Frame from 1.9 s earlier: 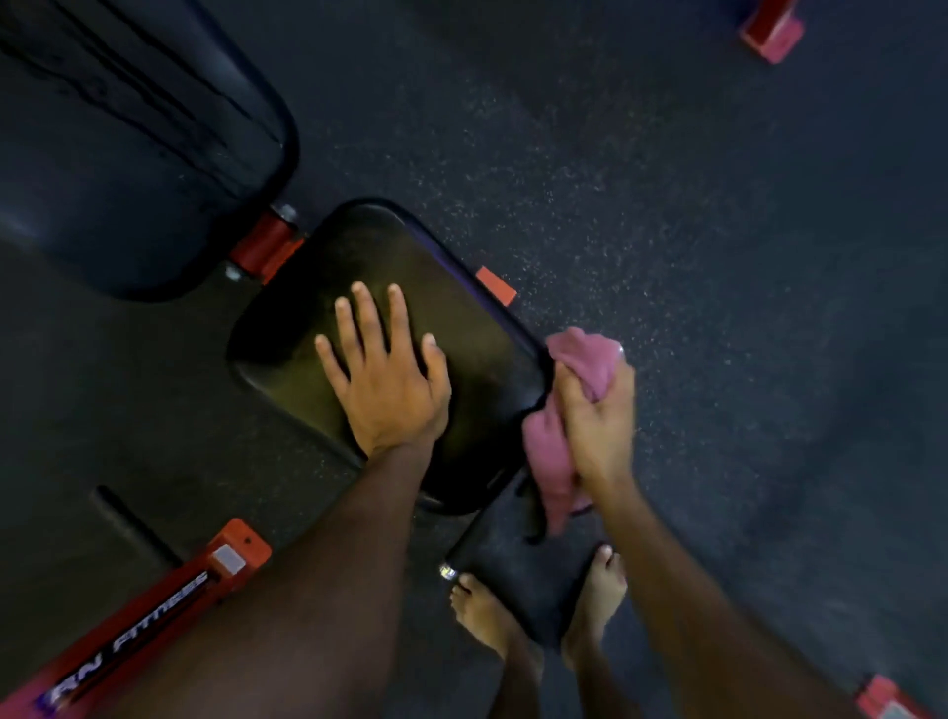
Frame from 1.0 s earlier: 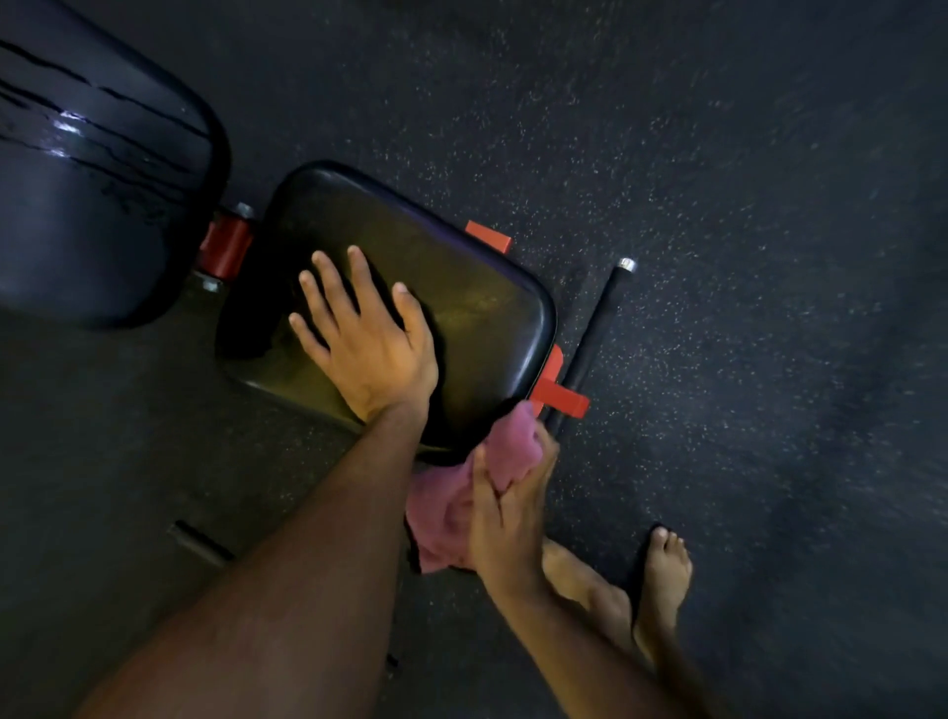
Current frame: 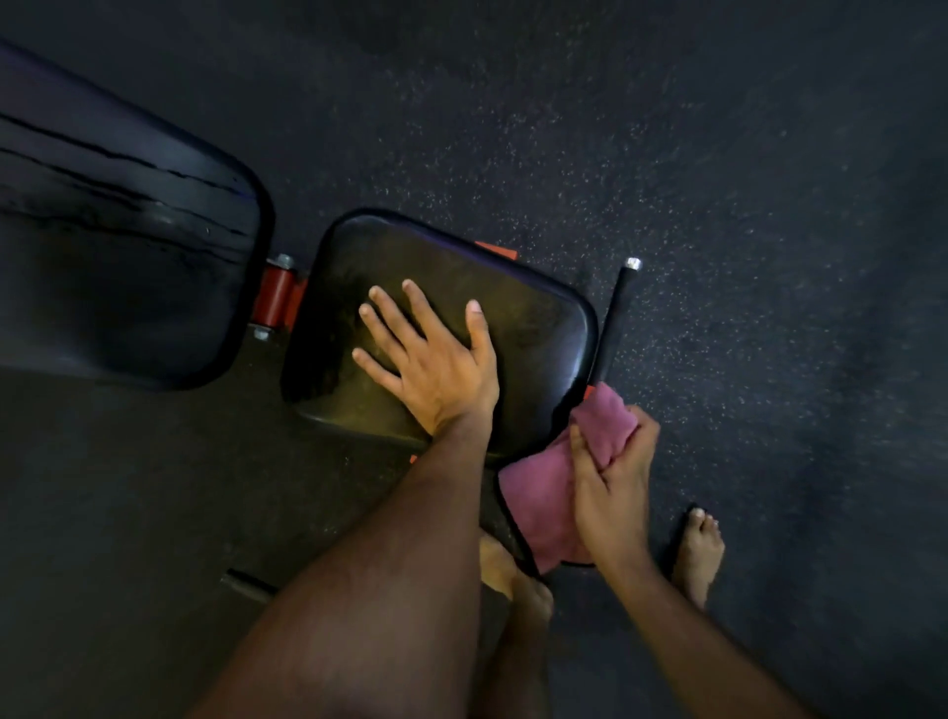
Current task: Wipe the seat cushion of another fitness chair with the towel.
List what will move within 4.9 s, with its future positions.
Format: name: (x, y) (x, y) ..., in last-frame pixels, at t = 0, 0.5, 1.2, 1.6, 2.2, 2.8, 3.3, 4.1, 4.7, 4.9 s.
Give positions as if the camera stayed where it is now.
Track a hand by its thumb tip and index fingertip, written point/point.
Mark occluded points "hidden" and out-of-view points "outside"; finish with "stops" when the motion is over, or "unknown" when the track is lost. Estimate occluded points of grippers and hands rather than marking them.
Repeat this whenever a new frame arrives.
pink towel with dark trim: (561, 474) (532, 466) (534, 443) (525, 455) (353, 433) (358, 435) (354, 465) (345, 431) (256, 421) (227, 541)
left hand: (469, 309)/(408, 290) (496, 350)/(425, 279) (407, 348)/(438, 305) (461, 393)/(517, 368) (462, 393)/(519, 371) (465, 400)/(520, 371) (443, 406)/(507, 377) (394, 362)/(454, 353) (392, 360)/(455, 356) (386, 365)/(458, 353)
right hand: (577, 433)/(607, 413) (543, 422)/(579, 381) (544, 434)/(587, 414) (528, 457)/(578, 447) (366, 434)/(392, 446) (375, 437)/(407, 452) (393, 461)/(412, 479) (377, 445)/(395, 459) (312, 470)/(324, 478) (294, 598)/(326, 582)

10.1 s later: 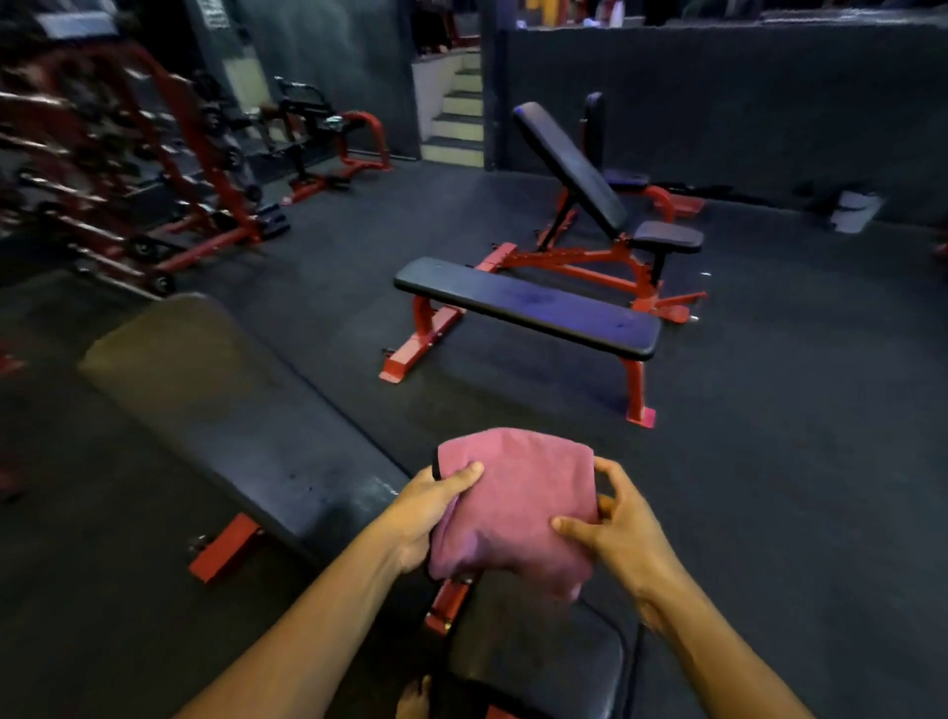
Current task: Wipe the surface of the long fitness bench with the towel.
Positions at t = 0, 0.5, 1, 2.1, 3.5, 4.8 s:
pink towel with dark trim: (512, 507) (418, 541) (435, 500) (428, 442) (350, 457) (244, 307)
left hand: (484, 491)/(475, 477) (364, 493)/(361, 474) (377, 488)/(387, 449) (370, 391)/(378, 380) (236, 431)/(243, 419) (178, 358)/(141, 335)
right hand: (551, 526)/(566, 471) (481, 459)/(459, 457) (504, 478)/(488, 454) (505, 352)/(489, 382) (361, 417)/(356, 425) (220, 284)/(225, 293)

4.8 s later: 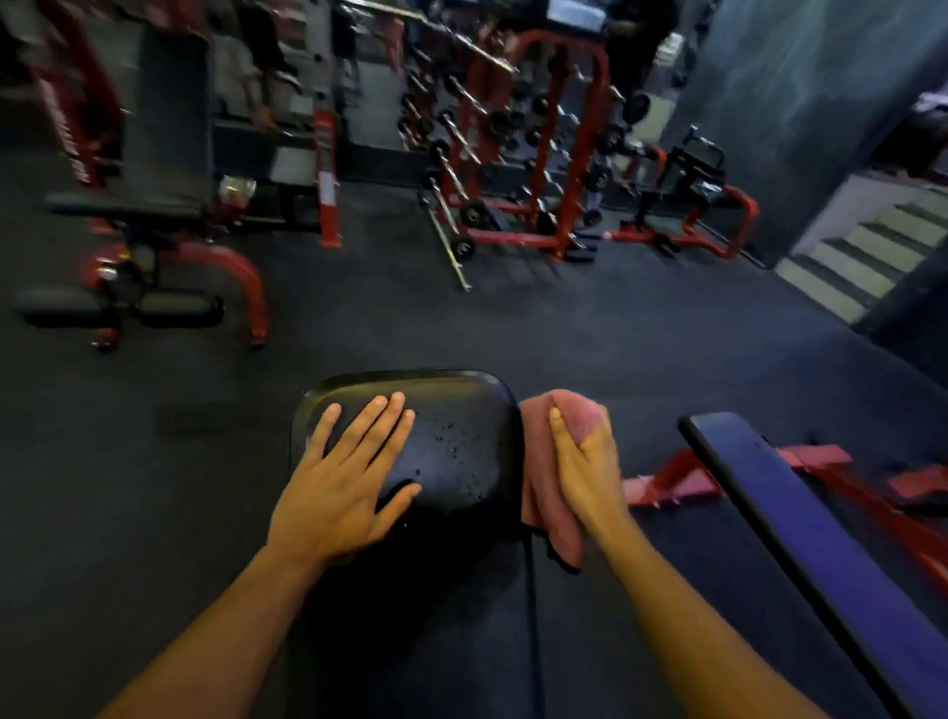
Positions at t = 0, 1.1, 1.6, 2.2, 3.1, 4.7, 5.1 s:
pink towel with dark trim: (551, 467) (513, 399) (536, 581) (541, 538) (306, 386) (327, 418) (311, 437)
left hand: (412, 479)/(399, 408) (422, 495)/(404, 429) (424, 497)/(404, 428) (416, 488)/(398, 428) (428, 538)/(431, 480) (419, 655)/(396, 586) (417, 671)/(422, 615)
right hand: (549, 413)/(541, 418) (506, 378)/(504, 350) (531, 537)/(527, 521) (532, 508)/(532, 500) (295, 394)/(295, 382) (293, 451)/(290, 416) unknown

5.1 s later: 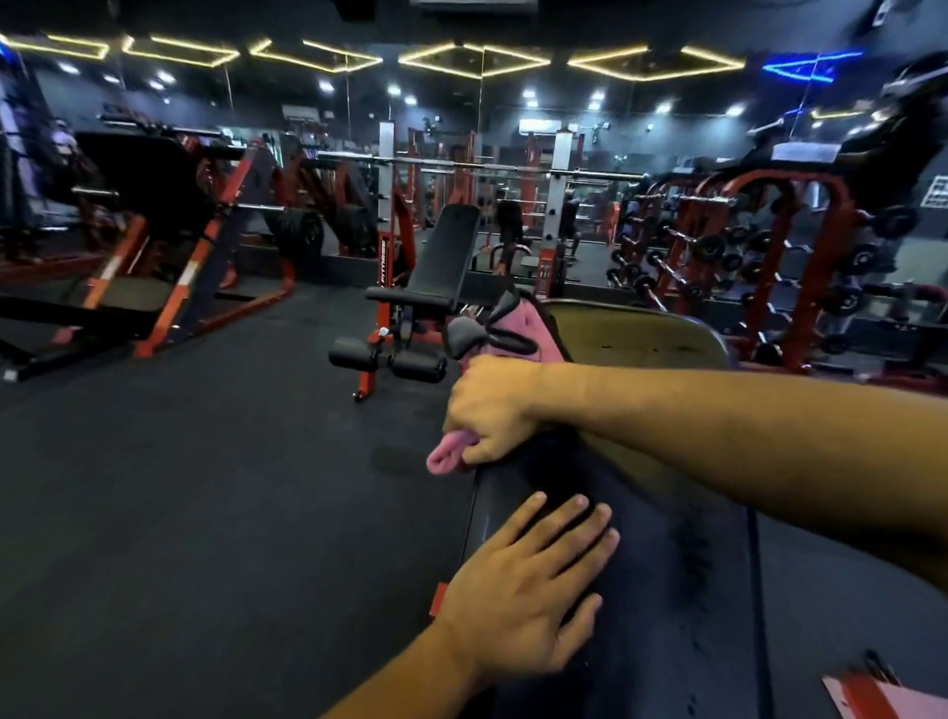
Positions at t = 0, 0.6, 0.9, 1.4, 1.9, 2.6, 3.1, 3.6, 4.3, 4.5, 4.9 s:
pink towel with dark trim: (529, 315) (508, 324) (486, 376) (523, 357) (702, 367) (702, 361) (707, 498) (720, 482) (561, 369) (583, 456) (538, 405)
left hand: (591, 588)/(604, 527) (584, 575)/(606, 511) (585, 574)/(606, 509) (581, 574)/(604, 512) (583, 576)/(605, 510) (585, 576)/(604, 510) (583, 575)/(604, 510) (585, 578)/(603, 514) (562, 626)/(560, 548) stops

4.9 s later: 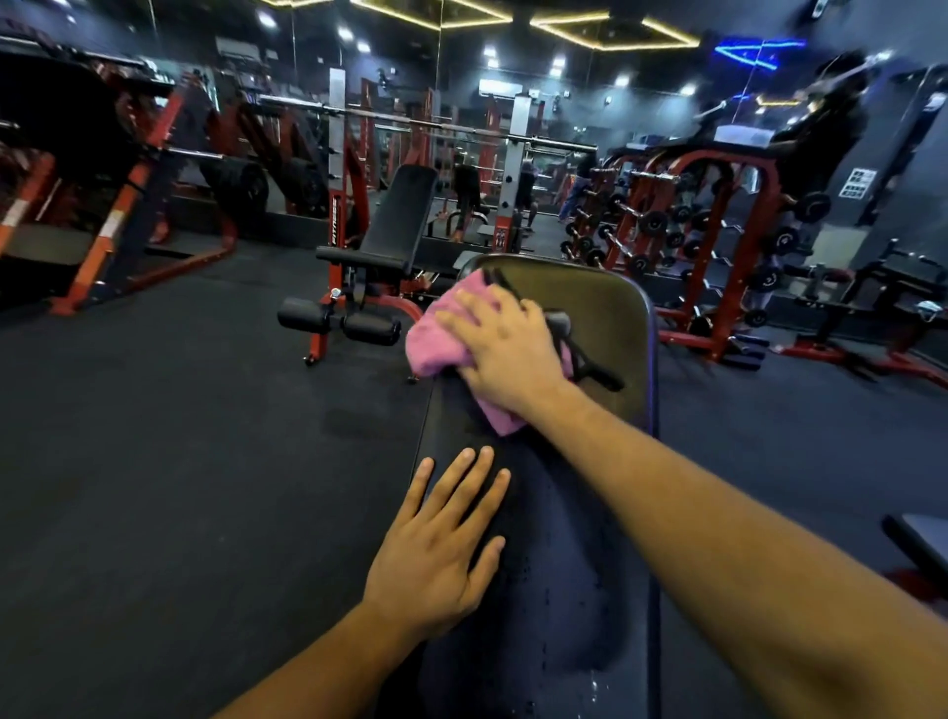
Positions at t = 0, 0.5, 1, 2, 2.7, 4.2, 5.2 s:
pink towel with dark trim: (481, 348) (478, 356) (461, 378) (604, 502) (597, 586) (652, 458) (626, 465)
left hand: (495, 535)/(497, 472) (495, 533)/(497, 471) (488, 529)/(494, 470) (508, 603)/(505, 530) (504, 598)/(505, 525) (552, 506)/(553, 446) (484, 664)/(482, 585)
right hand: (470, 371)/(451, 324) (465, 378)/(440, 336) (457, 393)/(425, 357) (582, 534)/(581, 464) (597, 591)/(574, 519) (650, 430)/(656, 400) (599, 447)/(560, 398)

